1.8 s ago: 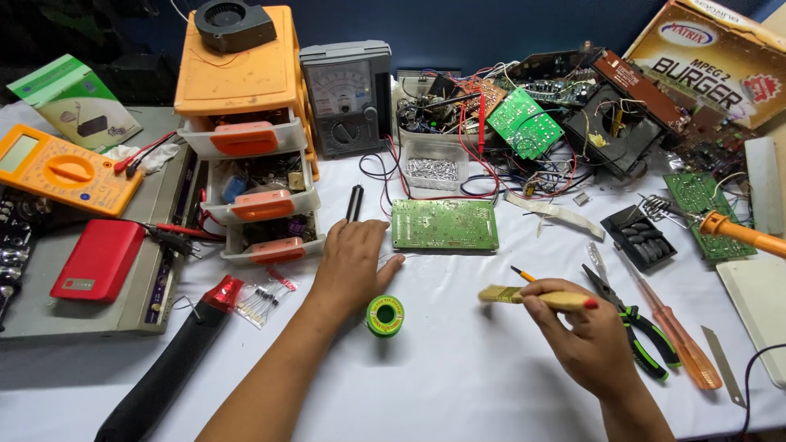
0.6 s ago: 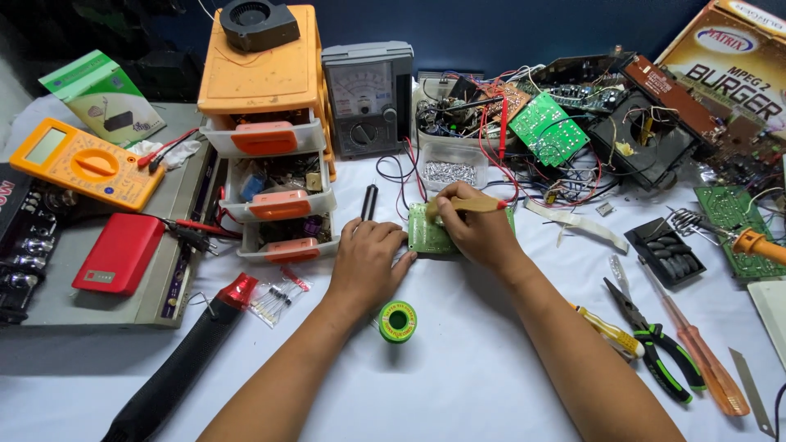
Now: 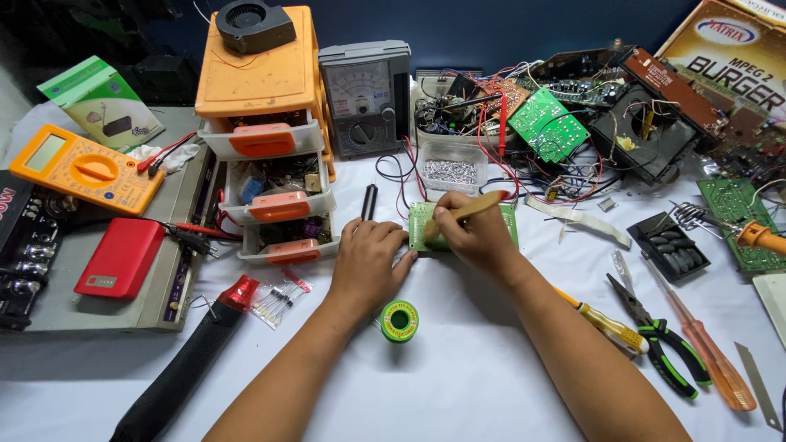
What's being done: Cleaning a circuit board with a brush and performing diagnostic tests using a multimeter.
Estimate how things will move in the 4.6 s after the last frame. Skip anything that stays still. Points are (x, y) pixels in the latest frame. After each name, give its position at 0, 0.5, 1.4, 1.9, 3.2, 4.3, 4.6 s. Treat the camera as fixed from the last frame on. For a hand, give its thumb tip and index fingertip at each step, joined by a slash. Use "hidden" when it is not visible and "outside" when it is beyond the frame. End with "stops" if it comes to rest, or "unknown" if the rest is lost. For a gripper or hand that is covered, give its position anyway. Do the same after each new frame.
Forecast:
wooden paintbrush with red tip: (467, 211) (458, 213) (452, 211) (457, 209) (452, 197) (449, 205) (484, 179)
right hand: (437, 209)/(434, 217) (427, 213)/(424, 219) (418, 212)/(422, 218) (423, 200)/(429, 204) (431, 207)/(437, 200) (423, 217)/(428, 207) (459, 185)/(460, 179)

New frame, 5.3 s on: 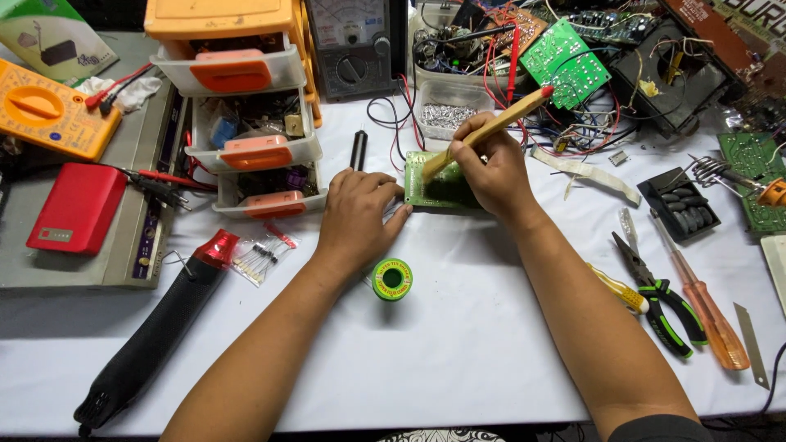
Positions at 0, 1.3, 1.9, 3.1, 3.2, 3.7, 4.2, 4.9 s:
wooden paintbrush with red tip: (485, 130) (464, 143) (452, 157) (463, 141) (485, 128) (507, 260) (506, 299) (510, 299)
left hand: (406, 207)/(400, 193) (406, 209)/(400, 194) (406, 209)/(400, 193) (406, 207)/(401, 193) (405, 207)/(400, 193) (399, 205)/(397, 183) (343, 177)/(372, 146) (367, 202)/(377, 173)
right hand: (456, 140)/(456, 133) (437, 147)/(439, 144) (423, 174)/(421, 166) (436, 149)/(436, 141) (457, 129)/(457, 125) (499, 254)/(492, 250) (514, 299)/(497, 279) (527, 80)/(516, 70)

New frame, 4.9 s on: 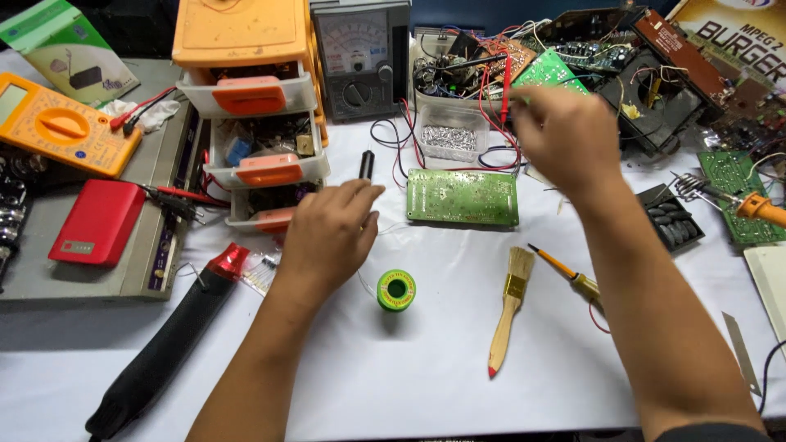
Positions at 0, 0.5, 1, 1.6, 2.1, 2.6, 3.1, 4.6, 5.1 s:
black desoldering pump: (366, 171) (366, 171) (366, 171) (366, 171) (366, 171) (366, 171) (362, 192) (462, 346) (462, 346)
red multimeter probe: (506, 88) (503, 71) (503, 57) (476, 36) (477, 67) (482, 59) (488, 52) (485, 54) (474, 16)
black multimeter probe: (474, 64) (474, 64) (462, 89) (458, 123) (463, 129) hidden hidden (458, 82) (437, 50)
left hand: (372, 217)/(381, 189) (378, 220)/(385, 193) (376, 217)/(382, 194) (385, 206)/(392, 194) (376, 194)/(384, 184) (377, 201)/(386, 185) (377, 226)/(376, 191) (464, 254)/(447, 221) outside/(450, 5)
right hand: (519, 106)/(508, 97) (515, 84)/(512, 55) (522, 60)/(524, 57) (485, 55)/(464, 23) (478, 73)/(457, 71) (453, 127)/(461, 129) (456, 91)/(472, 91) (451, 91)/(467, 96) (435, 59)/(434, 38)

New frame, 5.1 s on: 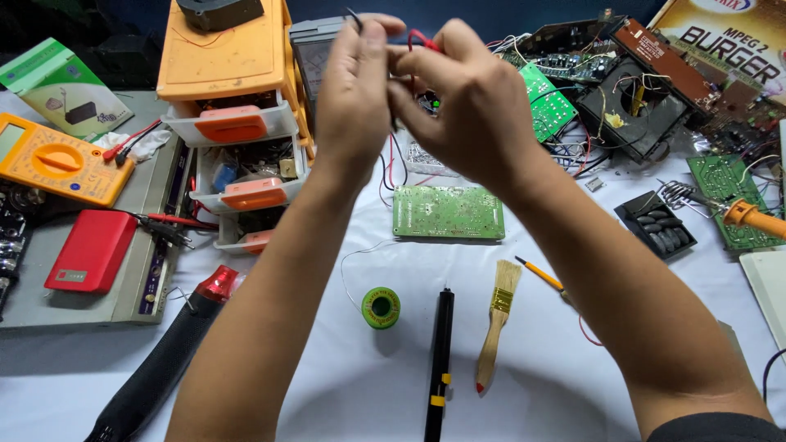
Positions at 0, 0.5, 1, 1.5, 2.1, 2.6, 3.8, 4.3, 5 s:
wooden paintbrush with red tip: (495, 324) (495, 324) (495, 324) (480, 323) (476, 332) stops
black desoldering pump: (441, 362) (441, 362) (441, 362) (441, 362) (430, 346) stops
yellow-handled screwdriver: (556, 286) (556, 286) (556, 286) (556, 286) (556, 286) (567, 287) (504, 343) stops
green and black pliers: hidden hidden (633, 300) (633, 300) (633, 300) (633, 300) (632, 305) (613, 342) (585, 335)
red multimeter probe: (425, 43) (374, 91) (371, 145) (363, 169) stops
black multimeter probe: (383, 80) (375, 130) (363, 169) (357, 189) stops
left hand: (377, 30)/(402, 34) (391, 98)/(389, 121) (355, 138)/(372, 134) (348, 167)/(364, 165) stops
right hand: (392, 85)/(390, 65) (388, 107)/(365, 35) (464, 225)/(461, 195) (479, 338)/(461, 312) (426, 352)/(420, 334) (566, 309)/(567, 272) (631, 328)/(647, 288) (605, 365)/(620, 320) (673, 333)/(687, 303)

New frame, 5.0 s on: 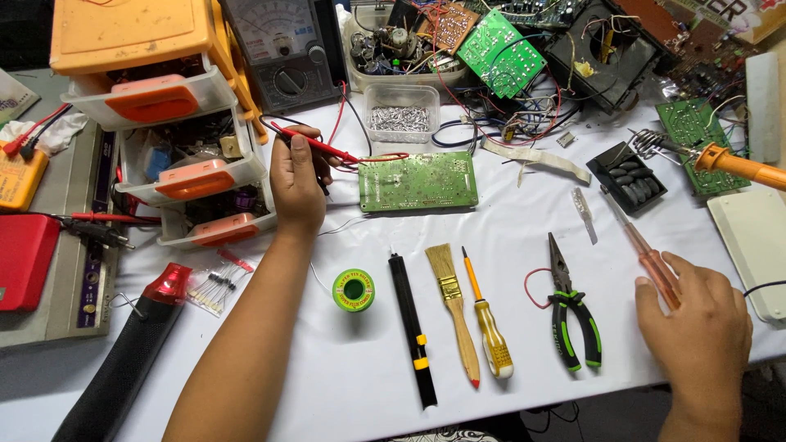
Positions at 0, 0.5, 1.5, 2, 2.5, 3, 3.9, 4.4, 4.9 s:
translucent orange screwdriver: (655, 265) (587, 291) (515, 311) stops
red multimeter probe: (321, 145) (320, 146) (339, 126) (422, 84) (481, 111) (436, 118) (437, 129) (415, 145) (413, 146)
black multimeter probe: (317, 173) (317, 175) (325, 144) (331, 104) (334, 142) (324, 146) (324, 146) (330, 149) (330, 149)
left hand: (297, 140)/(316, 138) (298, 140)/(317, 139) (321, 123)/(339, 119) (336, 113)/(359, 102) (342, 147)/(352, 132) (330, 145)/(330, 140) (332, 146)/(333, 142) stops
right hand: (650, 288)/(663, 257) (573, 317)/(583, 268) (470, 179)/(467, 160) (419, 55)/(412, 58) (469, 121)/(468, 111) (427, 121)/(426, 117) (426, 133)/(427, 127) (404, 152)/(402, 142) (405, 151)/(401, 143)

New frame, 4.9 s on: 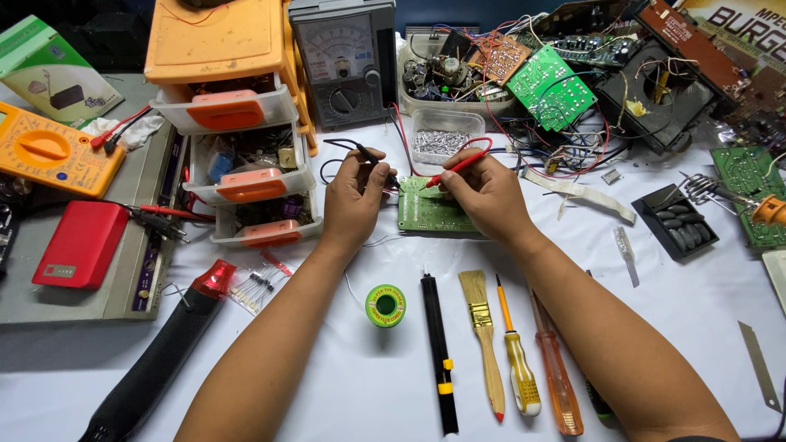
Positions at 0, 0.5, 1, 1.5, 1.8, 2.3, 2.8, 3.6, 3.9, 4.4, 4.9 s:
left hand: (384, 164)/(384, 160) (388, 165)/(388, 161) (388, 165)/(387, 161) (385, 165)/(385, 161) (386, 166)/(386, 161) (395, 175)/(386, 158) stops

